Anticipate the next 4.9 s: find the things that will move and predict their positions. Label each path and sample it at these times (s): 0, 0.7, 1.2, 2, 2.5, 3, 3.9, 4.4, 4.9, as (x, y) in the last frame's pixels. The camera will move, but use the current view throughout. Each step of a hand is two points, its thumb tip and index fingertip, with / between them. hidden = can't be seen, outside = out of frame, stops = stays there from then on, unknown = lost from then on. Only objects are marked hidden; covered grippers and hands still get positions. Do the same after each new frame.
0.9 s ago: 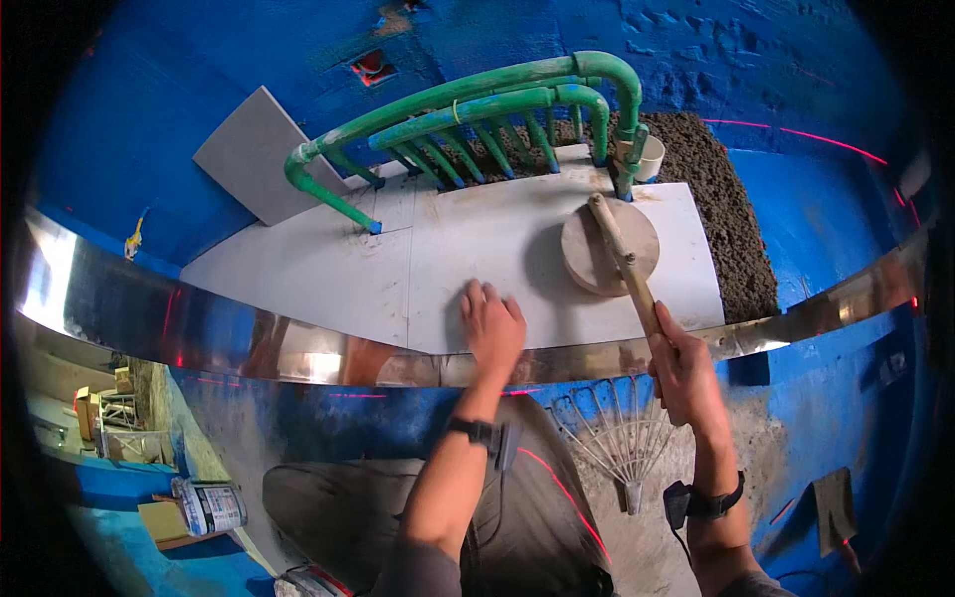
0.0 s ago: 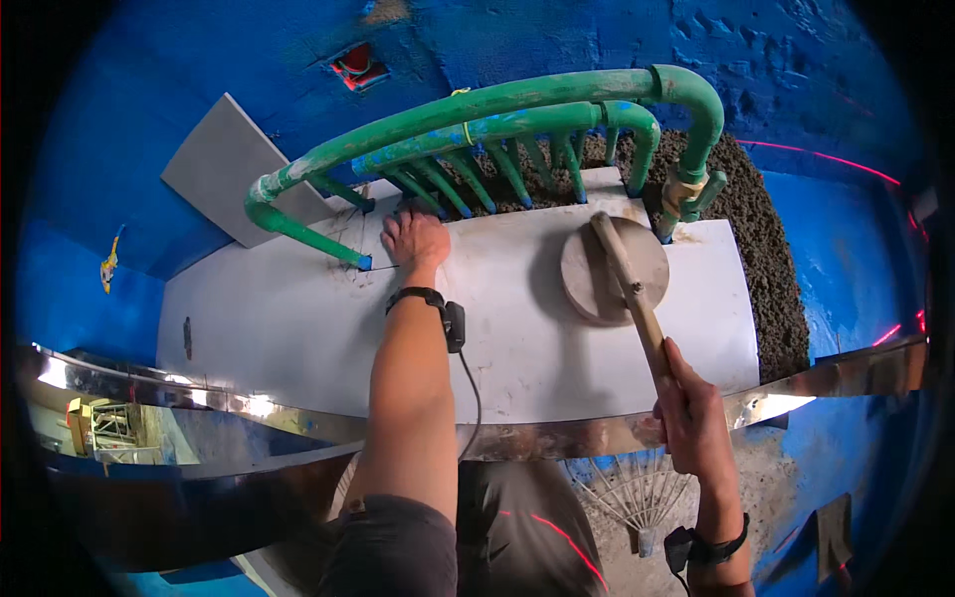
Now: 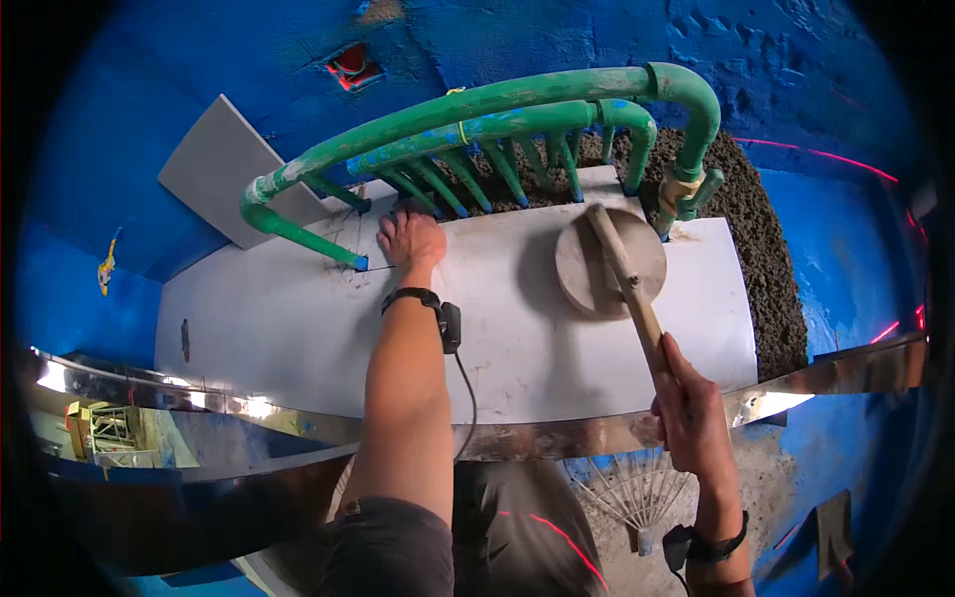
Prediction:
round wooden tamper with long handle: (621, 273) (613, 261) (647, 326) (659, 357) stops
left hand: (426, 218)/(412, 210) (419, 233)/(401, 219) (579, 415)/(563, 380) (242, 525)/(216, 515) (263, 547)/(287, 530) (261, 562)/(275, 540) (262, 575)/(277, 552) (264, 569)/(279, 549) (265, 567)/(281, 548)
right hand: (662, 382)/(663, 348) (640, 352)/(641, 322) (674, 398)/(673, 365) (676, 527)/(681, 522) (676, 510)/(678, 514) (680, 508)/(691, 507) stops

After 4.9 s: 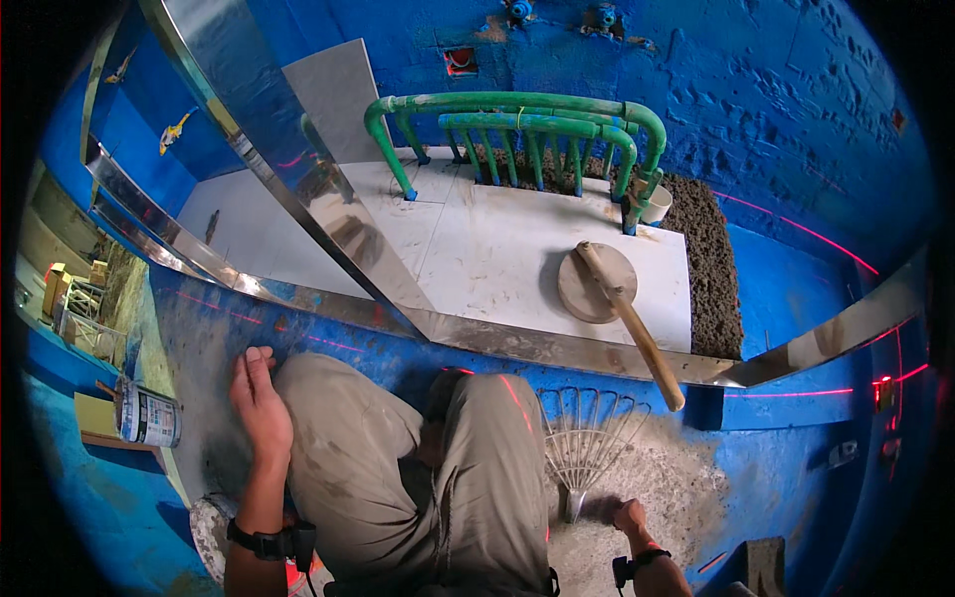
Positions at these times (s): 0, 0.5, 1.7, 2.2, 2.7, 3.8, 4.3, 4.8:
metal trowel with wooden handle: (106, 390) (106, 390) (106, 390) (106, 390) (123, 406) (150, 411) (132, 326) (208, 590)
left hand: (250, 352)/(267, 353) (225, 374)/(252, 378) (181, 393)/(196, 376) (188, 581)/(200, 582) unknown
right hand: (614, 510)/(620, 516) (623, 499)/(626, 503) (179, 376)/(179, 369) (124, 364)/(129, 358) (120, 387)/(119, 386) (154, 400)/(155, 395) (109, 360)/(121, 347) (142, 571)/(154, 585)

